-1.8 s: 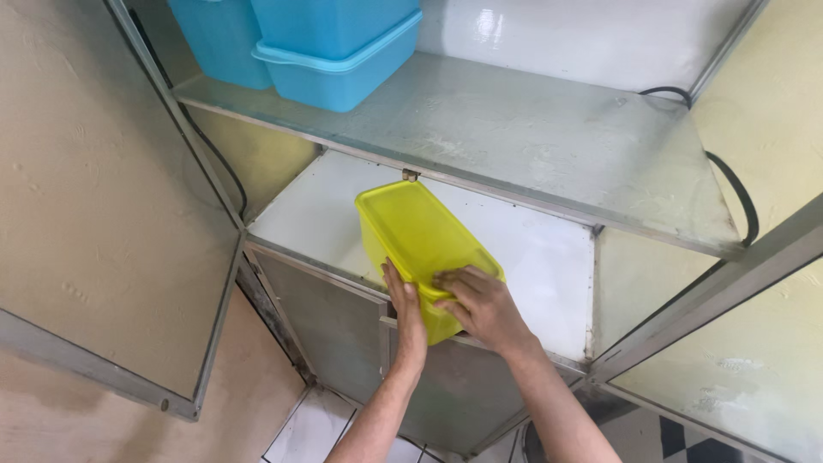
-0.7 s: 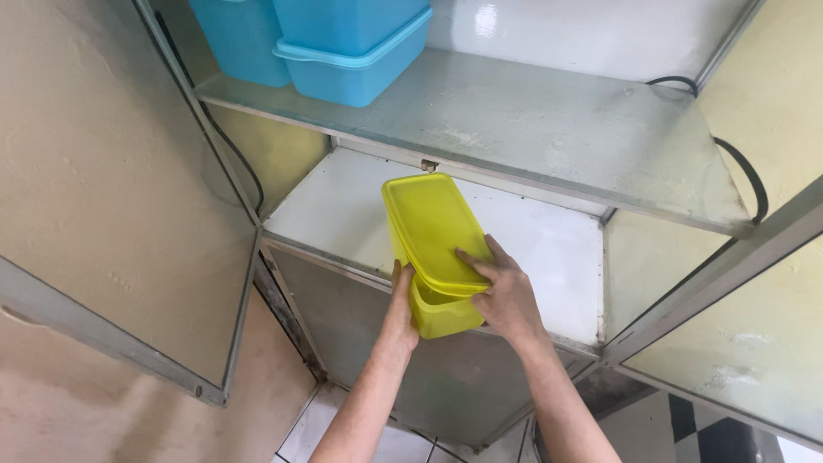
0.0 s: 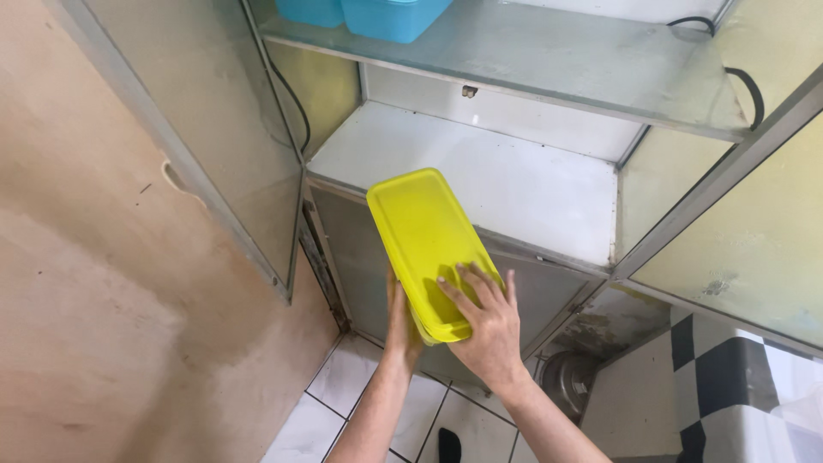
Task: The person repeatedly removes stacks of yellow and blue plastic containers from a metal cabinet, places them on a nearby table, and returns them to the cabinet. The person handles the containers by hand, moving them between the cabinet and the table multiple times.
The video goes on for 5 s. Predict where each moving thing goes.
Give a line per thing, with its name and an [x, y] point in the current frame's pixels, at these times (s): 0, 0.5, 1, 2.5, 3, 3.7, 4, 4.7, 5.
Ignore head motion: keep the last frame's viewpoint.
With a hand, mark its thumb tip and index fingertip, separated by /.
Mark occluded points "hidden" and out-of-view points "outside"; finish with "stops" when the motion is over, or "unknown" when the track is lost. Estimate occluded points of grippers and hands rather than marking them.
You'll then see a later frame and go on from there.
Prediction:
deep yellow rectangular container: [418, 293] [408, 302] [403, 335] outside outside outside outside outside outside
yellow rectangular lid: [432, 253] [430, 265] [486, 296] outside outside outside outside outside outside
left hand: [399, 270]/[402, 251] [391, 316]/[366, 298] [374, 360]/[372, 331] outside outside outside outside outside outside
right hand: [442, 320]/[443, 280] [472, 300]/[473, 300] [521, 327]/[517, 319] outside outside outside outside outside outside

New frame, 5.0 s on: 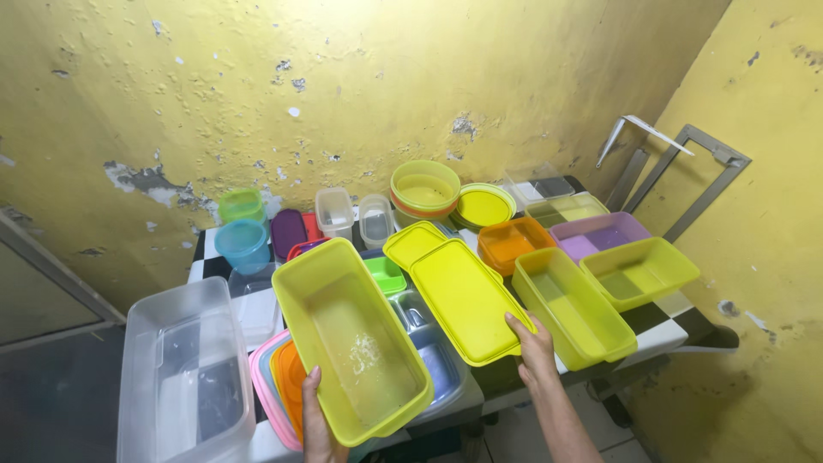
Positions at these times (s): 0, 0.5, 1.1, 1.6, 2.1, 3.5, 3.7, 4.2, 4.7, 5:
deep yellow rectangular container: [351, 341] [359, 290] [425, 285] [523, 284] [546, 307] [539, 336] stops
yellow rectangular lid: [471, 300] [450, 261] [463, 251] [449, 249] stops
left hand: [315, 369]/[344, 353] [328, 316]/[352, 305] [403, 314]/[414, 304] [511, 308]/[489, 290] [537, 326]/[499, 305] [523, 356]/[492, 323] [518, 349]/[490, 319] [518, 364]/[484, 343] [451, 460]/[413, 439] outside
right hand: [509, 315]/[509, 307] [480, 279]/[494, 263] [491, 274]/[497, 256] [572, 269]/[537, 258] [578, 307]/[553, 281] [574, 343]/[567, 308] [568, 339]/[560, 306] [562, 338]/[566, 303] [492, 425]/[484, 379] outside/[403, 447]

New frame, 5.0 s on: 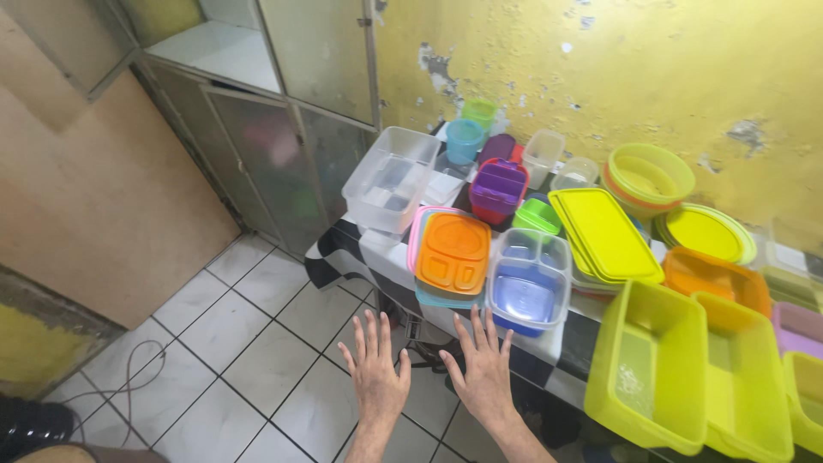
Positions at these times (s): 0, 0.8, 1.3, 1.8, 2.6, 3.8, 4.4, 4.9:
left hand: [403, 354]/[380, 315] [299, 256]/[268, 233] [239, 232]/[205, 213] [180, 202]/[153, 177] [180, 79]/[152, 50] outside outside outside
right hand: [444, 354]/[459, 317] [310, 247]/[309, 216] [260, 220]/[261, 192] [201, 187]/[208, 160] [172, 63]/[172, 37] outside outside outside

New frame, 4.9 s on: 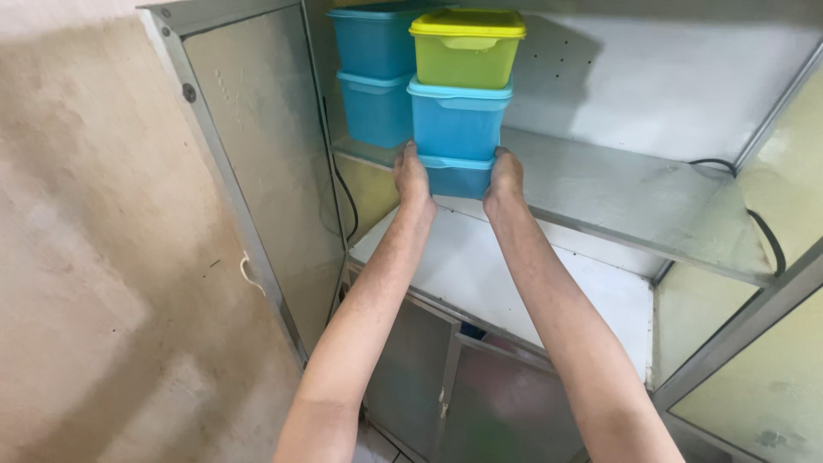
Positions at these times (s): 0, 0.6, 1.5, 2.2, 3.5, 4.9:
translucent yellow rectangular container: [465, 57] [468, 88] [461, 277] [477, 332] [493, 258] [607, 316]
yellow rectangular lid: [467, 22] [470, 49] [449, 206] [472, 283] [502, 229] [612, 297]
stack of two blue lidded containers: [458, 138] [459, 172] [444, 336] [469, 381] [493, 275] [493, 275]
left hand: [409, 145]/[412, 143] [401, 176]/[426, 183] [390, 357]/[398, 336] [426, 394]/[427, 372] [436, 291]/[429, 279] [575, 337]/[560, 306]
right hand: [500, 149]/[487, 149] [514, 191]/[496, 183] [505, 332]/[484, 317] [511, 378]/[492, 374] [555, 261]/[560, 253] [655, 352]/[646, 334]

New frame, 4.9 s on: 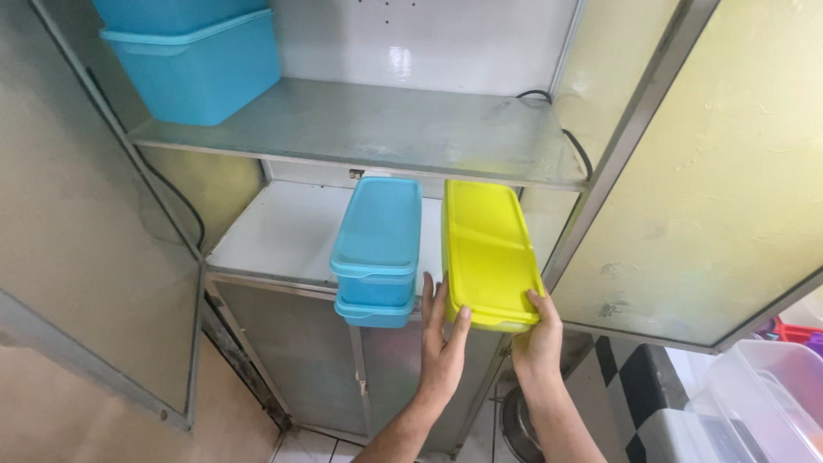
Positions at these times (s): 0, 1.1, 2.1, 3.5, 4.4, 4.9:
translucent yellow rectangular container: [489, 273] [461, 306] [467, 308] [495, 452] outside outside
yellow rectangular lid: [490, 251] [463, 286] [492, 278] [560, 426] outside outside
left hand: [463, 307]/[445, 274] [433, 319]/[430, 301] [457, 337]/[429, 303] outside outside outside
right hand: [534, 293]/[525, 275] [436, 358]/[451, 316] [552, 323]/[527, 325] [622, 458]/[595, 444] outside outside

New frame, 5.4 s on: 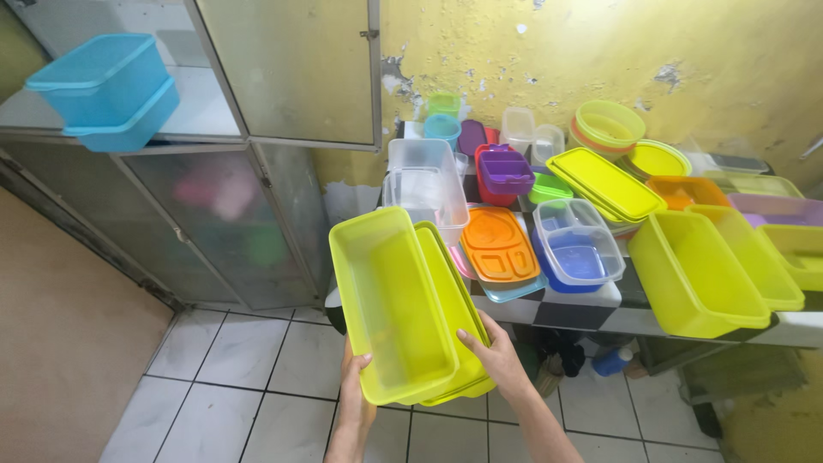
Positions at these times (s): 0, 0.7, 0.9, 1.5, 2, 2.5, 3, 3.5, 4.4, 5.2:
translucent yellow rectangular container: [392, 306] [441, 310] [469, 306] [566, 258] [546, 228] [551, 206] [547, 202] [601, 200] [783, 232] [776, 243]
yellow rectangular lid: [455, 318] [498, 338] [525, 337] [631, 288] [638, 215] [597, 198] [599, 197] [639, 183] stops
left hand: [366, 356]/[364, 324] [407, 351]/[411, 318] [436, 345]/[438, 311] [549, 293]/[538, 270] [536, 258]/[529, 248] [543, 232]/[533, 219] [540, 228]/[530, 216] [593, 228]/[576, 211] [820, 292]/[812, 252] [798, 286]/[793, 252]
right hand: [459, 332]/[457, 311] [524, 354]/[514, 337] [552, 353]/[541, 337] [667, 300]/[658, 289] [680, 220]/[673, 213] [630, 195]/[628, 189] [610, 217]/[628, 200] [678, 193]/[666, 187] [796, 247]/[790, 239] [802, 249]/[815, 231]

